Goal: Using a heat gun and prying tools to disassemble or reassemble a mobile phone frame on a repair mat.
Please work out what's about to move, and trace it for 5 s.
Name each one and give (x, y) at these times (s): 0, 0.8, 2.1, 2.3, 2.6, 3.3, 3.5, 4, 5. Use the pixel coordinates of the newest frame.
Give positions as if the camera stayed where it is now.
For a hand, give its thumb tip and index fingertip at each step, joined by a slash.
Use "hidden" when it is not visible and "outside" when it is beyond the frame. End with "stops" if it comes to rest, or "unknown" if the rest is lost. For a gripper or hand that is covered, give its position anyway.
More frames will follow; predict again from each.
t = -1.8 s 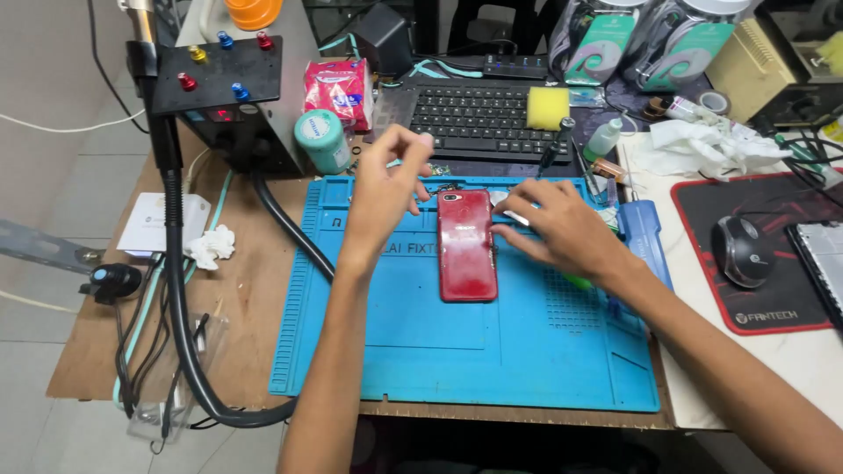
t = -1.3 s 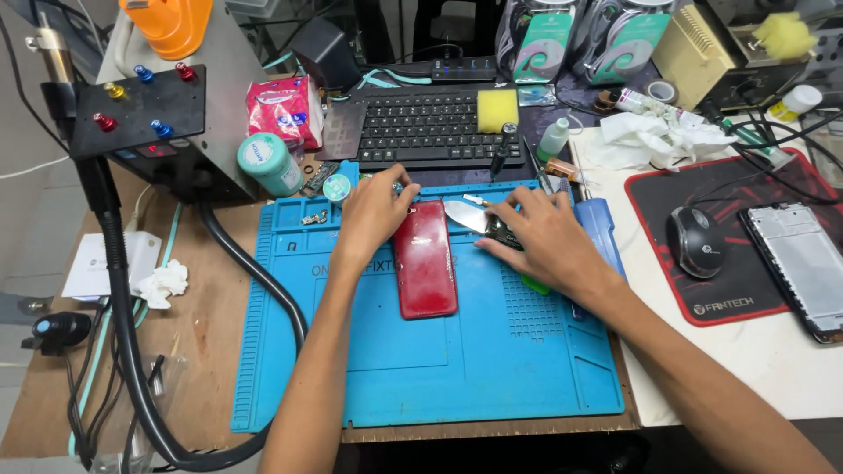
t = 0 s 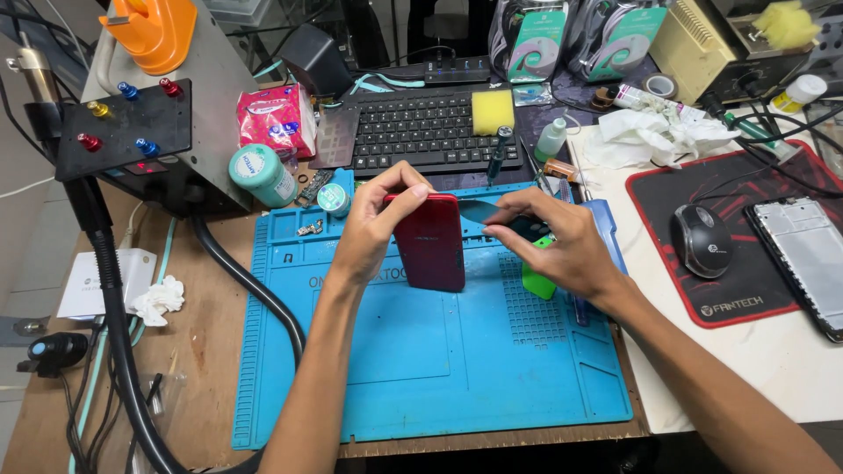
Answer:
red smartphone: (431, 242) (439, 247) (442, 246) (439, 243) (432, 240) (431, 236) (430, 244) (427, 260) (431, 257)
metal pry blade with black handle: (501, 220) (510, 228) (509, 232) (506, 229) (495, 238) (495, 237) (493, 235) (497, 264) (492, 258)
left hand: (428, 189)/(433, 203) (448, 195)/(445, 214) (450, 197)/(448, 216) (444, 190)/(445, 209) (433, 181)/(439, 197) (437, 176)/(447, 191) (429, 172)/(440, 188) (430, 187)/(435, 207) (428, 185)/(437, 205)
right hand: (488, 227)/(488, 213) (499, 220)/(493, 243) (497, 224)/(492, 243) (492, 225)/(491, 246) (486, 233)/(484, 254) (480, 233)/(481, 256) (479, 228)/(478, 247) (473, 239)/(473, 256) (469, 236)/(473, 257)

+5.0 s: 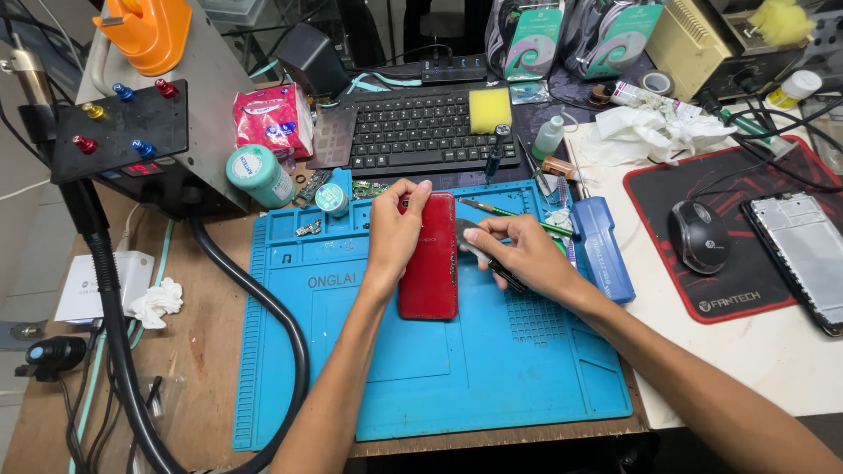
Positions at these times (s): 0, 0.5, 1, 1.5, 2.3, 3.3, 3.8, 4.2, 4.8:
red smartphone: (429, 255) (425, 257) (425, 257) (423, 259) (410, 260) (410, 260) (413, 263) (417, 254) (424, 245)
metal pry blade with black handle: (490, 255) (479, 241) (479, 240) (476, 236) (486, 234) stops
black heat gun wand with hose: (66, 169) (66, 169) (66, 169) (66, 169) (66, 169) outside (13, 142) (141, 167) (276, 166)
left hand: (426, 183)/(435, 204) (416, 186)/(417, 200) (421, 188)/(415, 203) (408, 180)/(408, 189) (195, 215)/(219, 223) (1, 238)/(45, 191) outside (1, 272)/(76, 184) (220, 137)/(251, 147)
right hand: (468, 234)/(472, 255) (481, 219)/(479, 218) (475, 230)/(493, 240) (466, 240)/(463, 231) (383, 331)/(386, 329) (377, 343)/(378, 332) (414, 324)/(408, 299) (419, 309)/(415, 288) (424, 326)/(435, 324)

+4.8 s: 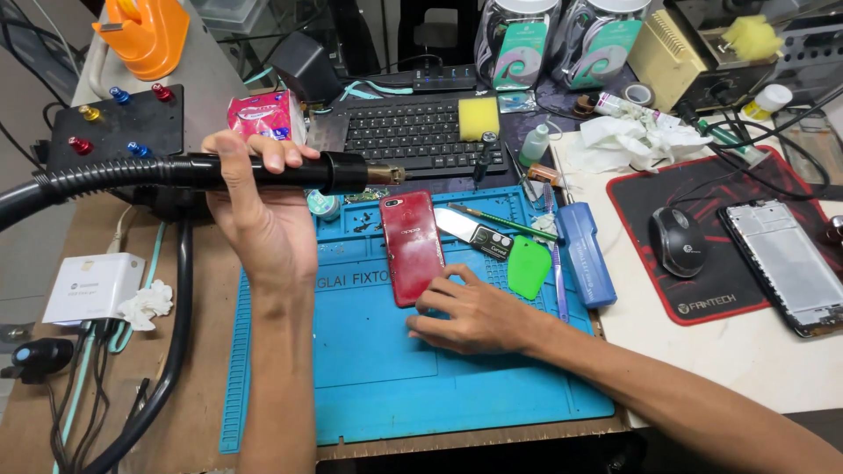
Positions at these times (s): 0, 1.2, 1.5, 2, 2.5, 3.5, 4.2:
black heat gun wand with hose: (270, 171) (384, 153) (384, 152) (399, 164) (393, 161) (406, 174) (351, 150)
left hand: (217, 142)/(246, 152) (398, 75)/(393, 149) (401, 84)/(393, 146) (427, 93)/(420, 165) (420, 87)/(413, 158) (437, 102)/(423, 171) (377, 75)/(370, 147)
right hand: (413, 329)/(424, 327) (411, 332)/(418, 322) (413, 332)/(418, 321) (419, 326)/(430, 323) (419, 313)/(417, 303) (420, 334)/(420, 326) (424, 335)/(427, 325)

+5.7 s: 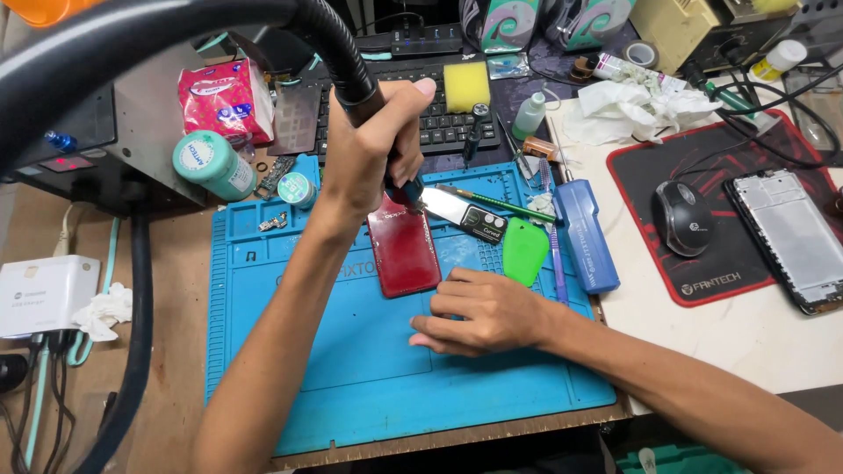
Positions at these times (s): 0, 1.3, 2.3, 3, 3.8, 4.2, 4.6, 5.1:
black heat gun wand with hose: (385, 149) (389, 152) (386, 150) (389, 155) (393, 158) (396, 162) (398, 159) (403, 164)
left hand: (435, 87)/(396, 152) (434, 90)/(410, 156) (434, 89)/(409, 156) (438, 92)/(413, 156) (444, 97)/(416, 161) (450, 104)/(417, 165) stops

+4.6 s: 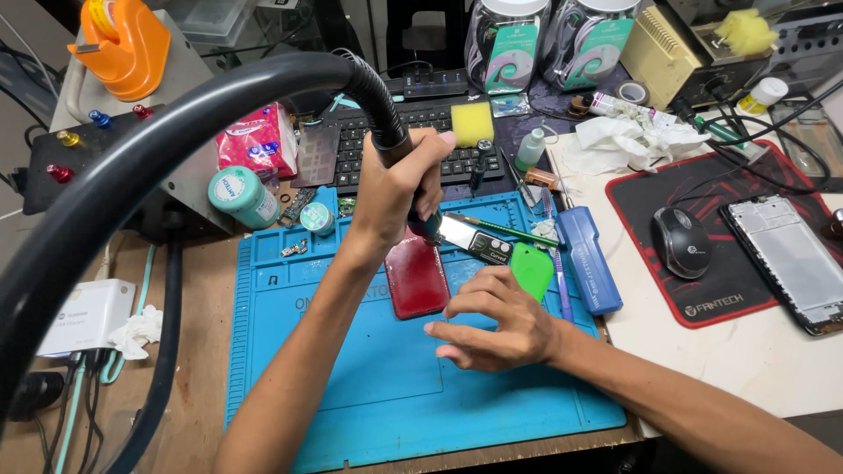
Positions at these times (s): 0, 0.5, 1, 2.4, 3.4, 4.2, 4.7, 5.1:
black heat gun wand with hose: (411, 188) (415, 193) (411, 187) (410, 188) (419, 198) (396, 179) (415, 193) (413, 190)
left hand: (456, 139)/(430, 190) (459, 142)/(432, 191) (457, 137)/(432, 190) (450, 135)/(429, 189) (465, 145)/(440, 197) (433, 126)/(416, 181) (460, 144)/(431, 194) (454, 137)/(431, 191)
right hand: (438, 353)/(434, 332) (437, 353)/(436, 333) (436, 355)/(436, 335) (440, 358)/(439, 338) (441, 360)/(440, 340) (435, 366)/(440, 349) stops

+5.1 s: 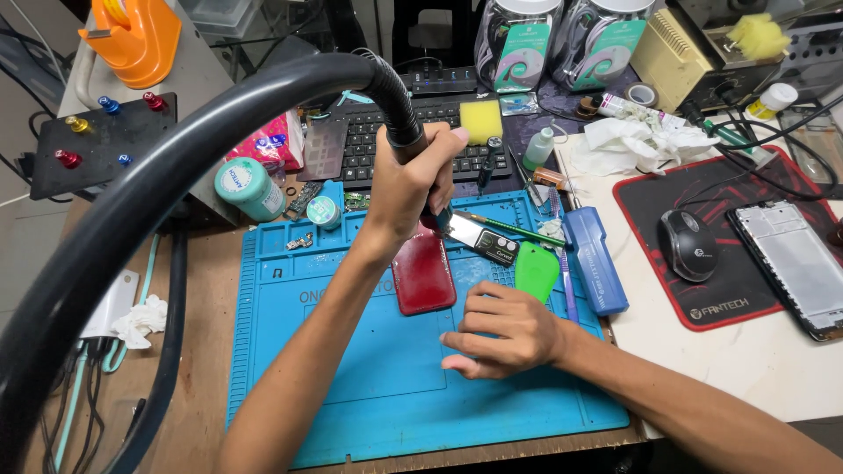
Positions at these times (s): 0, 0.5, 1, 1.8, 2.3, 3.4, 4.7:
black heat gun wand with hose: (424, 184) (427, 189) (438, 194) (431, 188) (433, 191) (440, 197) (418, 179)
left hand: (466, 132)/(442, 185) (474, 139)/(447, 191) (485, 148)/(459, 200) (478, 135)/(448, 190) (477, 138)/(448, 192) (492, 155)/(453, 199) (461, 129)/(430, 181)

